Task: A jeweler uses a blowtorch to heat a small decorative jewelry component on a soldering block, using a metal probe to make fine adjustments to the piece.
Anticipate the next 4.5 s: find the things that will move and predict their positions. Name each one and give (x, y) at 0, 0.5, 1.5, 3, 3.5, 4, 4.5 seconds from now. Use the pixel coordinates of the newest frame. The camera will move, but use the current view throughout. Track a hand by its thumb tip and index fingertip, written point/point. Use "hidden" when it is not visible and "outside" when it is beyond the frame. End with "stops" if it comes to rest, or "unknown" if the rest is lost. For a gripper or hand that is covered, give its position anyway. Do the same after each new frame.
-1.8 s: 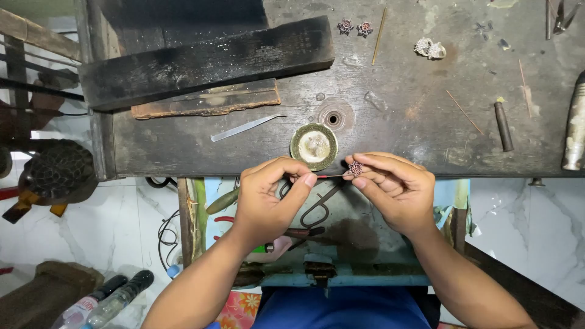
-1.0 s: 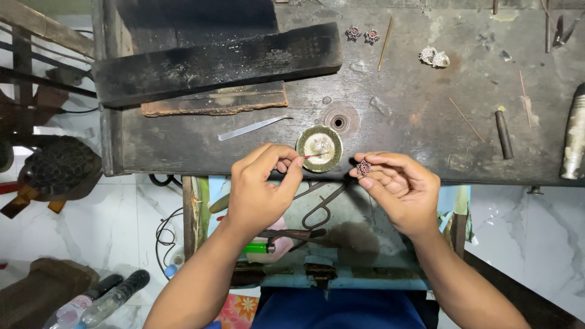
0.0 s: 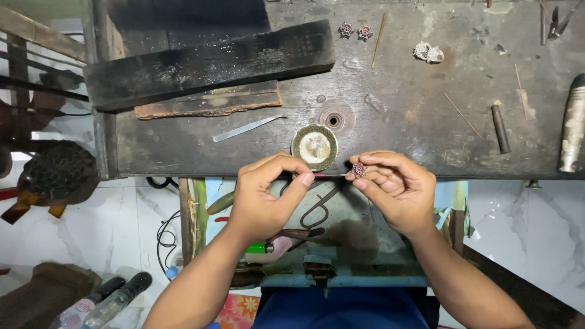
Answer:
thin red-handled applicator stick: (326, 175) (327, 178) (327, 177) (308, 154) (308, 153) (320, 172) (327, 178)
left hand: (309, 173)/(310, 178) (314, 174)/(314, 179) (314, 174)/(314, 179) (291, 157)/(293, 164) (294, 157)/(294, 161) (302, 170)/(303, 175) (312, 175)/(313, 182)

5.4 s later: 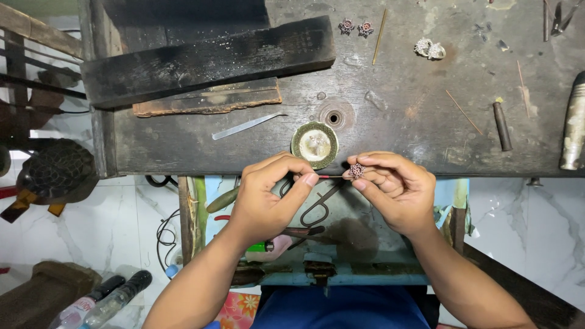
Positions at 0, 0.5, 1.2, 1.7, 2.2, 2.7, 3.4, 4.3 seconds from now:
thin red-handled applicator stick: (327, 176) (320, 169) (308, 153) (308, 149) (303, 152) (307, 158) (325, 179) (325, 180)
left hand: (314, 172)/(313, 179) (303, 167)/(303, 173) (292, 156)/(294, 162) (294, 154)/(294, 159) (287, 155)/(289, 162) (292, 161)/(294, 167) (308, 175)/(309, 183) (311, 177)/(312, 184)

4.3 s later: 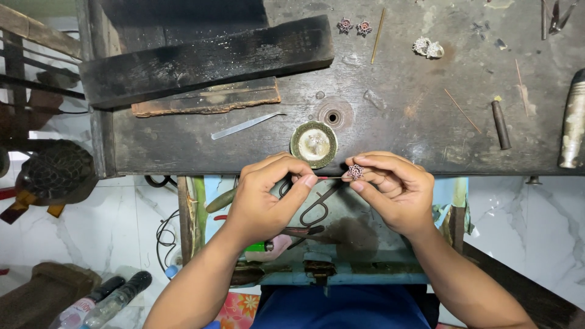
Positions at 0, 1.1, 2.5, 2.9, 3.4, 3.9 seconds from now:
thin red-handled applicator stick: (325, 177) (302, 155) (327, 178) (327, 177) (327, 177) (301, 151)
left hand: (312, 175)/(312, 182) (289, 156)/(289, 164) (312, 175)/(314, 182) (313, 175)/(315, 182) (312, 175)/(314, 182) (282, 154)/(284, 162)

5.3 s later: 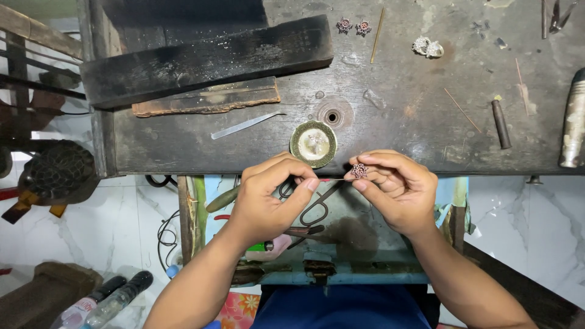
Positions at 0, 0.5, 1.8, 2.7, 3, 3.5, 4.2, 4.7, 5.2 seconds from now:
thin red-handled applicator stick: (327, 180) (328, 178) (300, 150) stops
small flower-shaped jewelry piece: (359, 171) (359, 171) (353, 201) (348, 193) (349, 193) (349, 194) (350, 191) (349, 192) (347, 197)
left hand: (313, 177)/(314, 184) (314, 177)/(314, 184) (340, 209)/(343, 192) (338, 199)/(339, 190) (338, 199)/(340, 191) (338, 198)/(341, 190) (341, 196)/(341, 183) (341, 194)/(343, 183) (338, 199)/(340, 187)
right hand: (355, 182)/(362, 160) (354, 183)/(361, 161) (352, 213)/(361, 196) (355, 198)/(358, 191) (356, 198)/(359, 193) (356, 197)/(358, 192) (358, 199)/(364, 178) (356, 203)/(361, 184) (352, 207)/(357, 189)

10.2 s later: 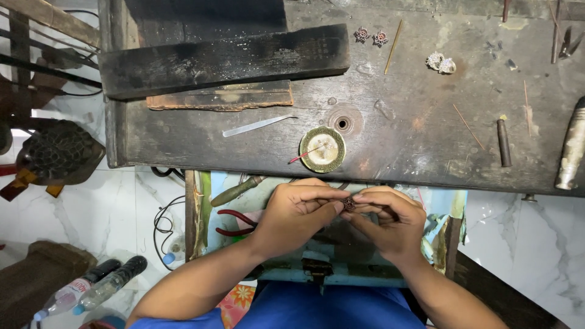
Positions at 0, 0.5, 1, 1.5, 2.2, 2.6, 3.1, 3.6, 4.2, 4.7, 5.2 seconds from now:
small flower-shaped jewelry piece: (349, 204) (349, 204) (349, 205) (349, 205) (350, 204) (348, 203) (348, 204) (349, 204) (344, 201) (315, 99) (277, 50)
left hand: (340, 205)/(348, 190) (342, 206)/(348, 191) (342, 207)/(349, 192) (343, 205)/(350, 192) (342, 205)/(349, 192) (341, 206)/(348, 193) (340, 208)/(347, 193) (340, 207)/(347, 196) (335, 202)/(342, 186) (352, 229)/(354, 222) (352, 238)/(345, 230)
right hand: (347, 214)/(358, 196) (346, 215)/(357, 198) (347, 214)/(358, 197) (347, 213)/(358, 196) (347, 213)/(357, 197) (348, 213)/(358, 196) (344, 215)/(357, 195) (343, 212)/(355, 200) (342, 209)/(348, 193) (316, 105)/(322, 90) (278, 57)/(281, 43)

